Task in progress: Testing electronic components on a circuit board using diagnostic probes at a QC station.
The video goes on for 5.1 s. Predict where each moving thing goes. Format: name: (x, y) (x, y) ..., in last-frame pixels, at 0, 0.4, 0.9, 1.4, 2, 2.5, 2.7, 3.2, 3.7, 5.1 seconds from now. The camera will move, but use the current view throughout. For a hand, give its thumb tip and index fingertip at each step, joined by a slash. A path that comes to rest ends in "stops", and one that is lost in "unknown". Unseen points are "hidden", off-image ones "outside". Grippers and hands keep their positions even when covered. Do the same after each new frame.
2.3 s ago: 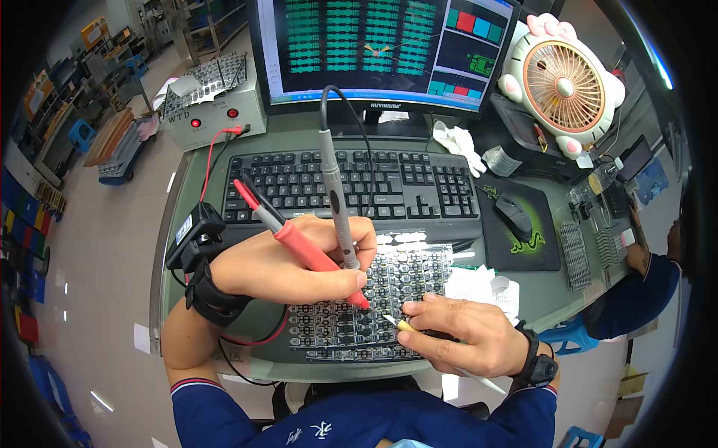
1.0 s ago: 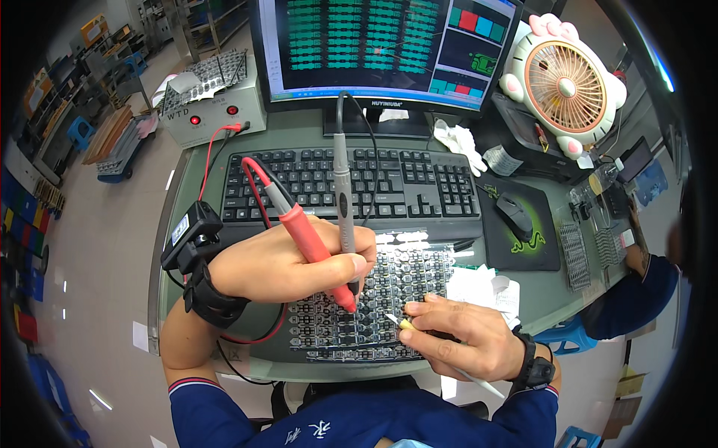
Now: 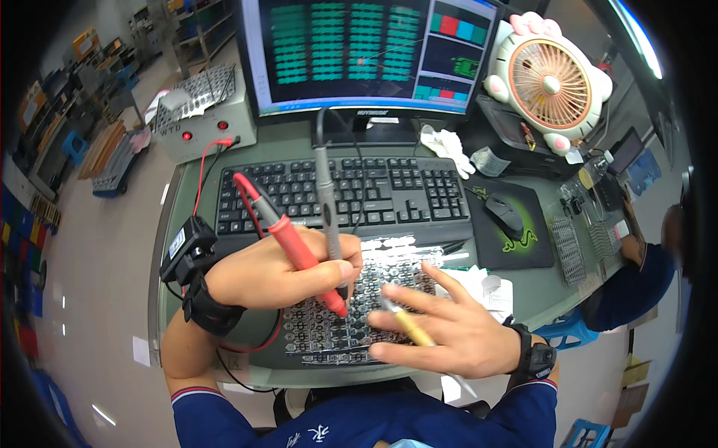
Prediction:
red test probe: (292, 244) (284, 247) (288, 245) (213, 206) (215, 207) (303, 229) (306, 227) (296, 228) (299, 254) (295, 273)
gray test probe: (328, 211) (314, 213) (316, 211) (224, 174) (218, 174) (329, 189) (329, 188) (455, 262) (456, 284) (456, 296)
white craft knife with yellow collar: (429, 345) (457, 221) (461, 223) (483, 215) (437, 216) (456, 183) (399, 208) (463, 266) (464, 280) (462, 285)
circuit board panel: (363, 297) (363, 297) (363, 297) (363, 297) (360, 294) (366, 277) (364, 275) (350, 274) (353, 273) (354, 269)
left hand: (346, 272)/(341, 290) (341, 265)/(340, 284) (339, 266)/(339, 283) (248, 206)/(252, 234) (244, 191)/(264, 223) (359, 238)/(348, 258) (354, 238)/(349, 252) (359, 262)/(346, 270) (342, 298)/(336, 276) (347, 312)/(331, 289)
right hand: (419, 345)/(389, 327) (445, 218)/(440, 214) (449, 214)/(445, 212) (461, 204)/(453, 202) (407, 243)/(404, 222) (409, 198)/(415, 178) (348, 218)/(343, 199) (422, 275)/(439, 260) (420, 300)/(437, 282) (412, 311)/(433, 295)

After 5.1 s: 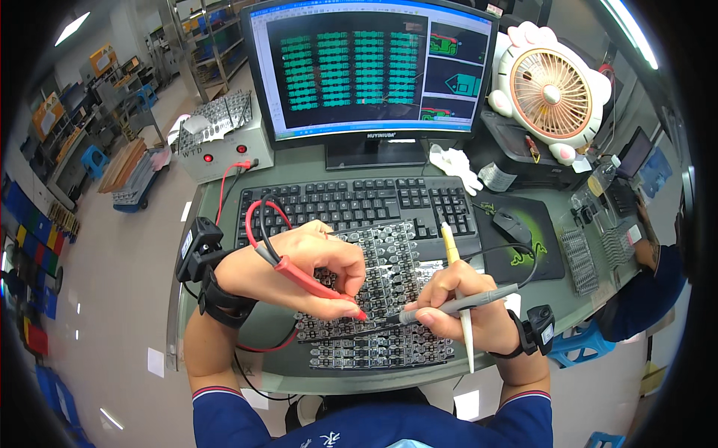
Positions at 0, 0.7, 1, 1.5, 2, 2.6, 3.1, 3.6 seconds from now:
red test probe: (306, 282) (307, 276) (308, 276) (308, 279) (307, 278) (306, 279) (306, 280) (311, 248)
gray test probe: (455, 306) (455, 304) (455, 303) (455, 304) (456, 303) (457, 306) (456, 305) (337, 200)
white craft knife with yellow collar: (461, 296) (463, 297) (462, 296) (462, 297) (463, 296) (464, 298) (463, 298) (418, 243)
circuit board panel: (361, 281) (359, 283) (358, 282) (358, 282) (358, 283) (358, 283) (358, 283) (364, 296)
right hand: (414, 320)/(434, 305) (416, 315)/(432, 301) (415, 314)/(433, 300) (416, 315)/(435, 300) (418, 314)/(437, 299) (417, 319)/(436, 302) (417, 317)/(436, 303) (374, 256)/(374, 216)

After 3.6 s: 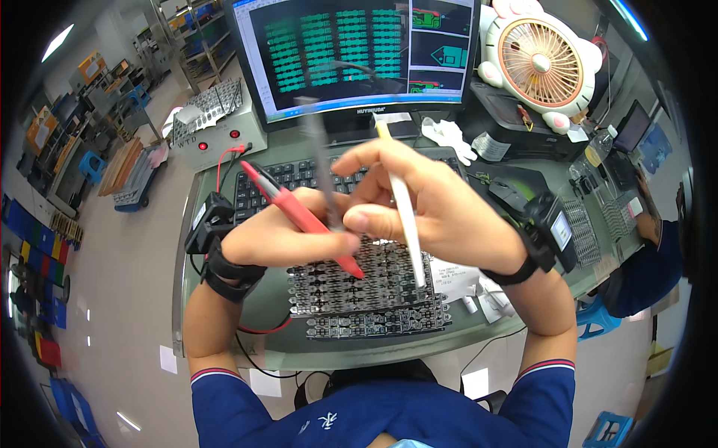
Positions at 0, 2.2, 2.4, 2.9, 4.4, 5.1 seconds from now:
red test probe: (302, 218) (274, 244) (275, 242) (275, 248) stops
gray test probe: (322, 168) (275, 206) stops
white craft knife with yellow collar: (403, 204) (454, 190) (453, 190) (454, 304) (430, 342) (448, 325)
circuit board panel: (357, 264) (386, 247) (386, 246) (375, 247) stops
left hand: (350, 244)/(357, 232) (311, 252)/(320, 277) (312, 253)/(321, 276) (314, 254)/(320, 283) stops
right hand: (358, 218)/(358, 181) (420, 185)/(422, 197) (423, 183)/(421, 195) (446, 324)/(410, 292) (398, 328)/(396, 318) (395, 320)/(404, 308)

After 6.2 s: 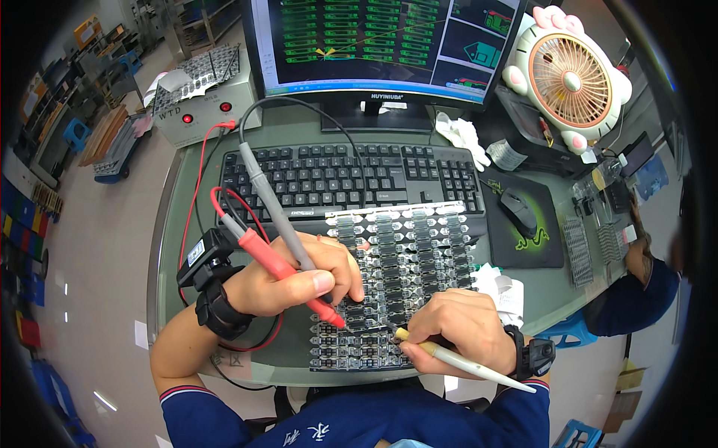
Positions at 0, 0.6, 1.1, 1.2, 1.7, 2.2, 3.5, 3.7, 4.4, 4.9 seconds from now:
red test probe: (279, 269) (236, 217) (249, 228) (249, 230) (274, 261) (281, 266) (276, 293) (278, 288) (279, 294) (272, 296)
gray test probe: (274, 208) (223, 167) (239, 180) (237, 181) (268, 197) (367, 186) (467, 303) (468, 303) (501, 289) (448, 195)
white craft knife with yellow collar: (462, 362) (472, 226) (477, 222) (488, 218) (501, 227) (419, 257) (464, 329) (466, 329) (507, 315) (460, 227)
circuit board panel: (398, 269) (359, 228) (380, 250) (384, 252) (396, 268) (392, 276) (385, 271) (386, 271) (393, 269) (396, 265)
left hand: (330, 283)/(328, 306) (235, 182)/(261, 227) (266, 194)/(294, 238) (268, 196)/(297, 239) (323, 255)/(331, 290) (339, 276)/(339, 288) (340, 320)/(326, 298) (341, 316)/(326, 295) (340, 313)/(327, 295) (328, 315)/(314, 296)
right hand: (404, 343)/(421, 337) (454, 201)/(452, 196) (461, 198)/(461, 195) (471, 191)/(469, 187) (451, 201)/(450, 184) (347, 245)/(360, 229) (406, 324)/(433, 303) (409, 327)/(435, 305) (451, 296)/(470, 278) (446, 207)/(455, 202)

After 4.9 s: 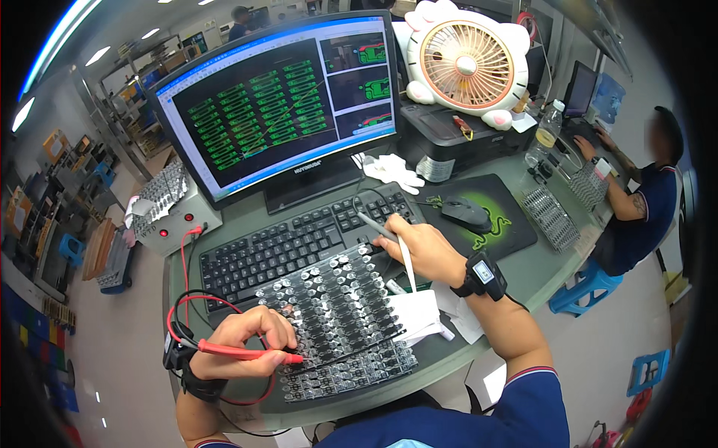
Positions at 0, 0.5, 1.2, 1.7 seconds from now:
red test probe: (241, 353) (240, 351) (233, 305) (190, 266)
gray test probe: (384, 232) (389, 229) (228, 268) (174, 245)
white craft knife with yellow collar: (405, 255) (410, 251) (299, 289) (460, 229)
circuit board panel: (331, 310) (328, 312) (338, 324) (301, 215)
left hand: (285, 360)/(272, 347) (289, 358)/(276, 349) (271, 300)/(290, 296) (175, 239)/(209, 234)
right hand: (385, 243)/(394, 235) (390, 241)/(401, 235) (249, 291)/(256, 266) (410, 206)/(402, 211)

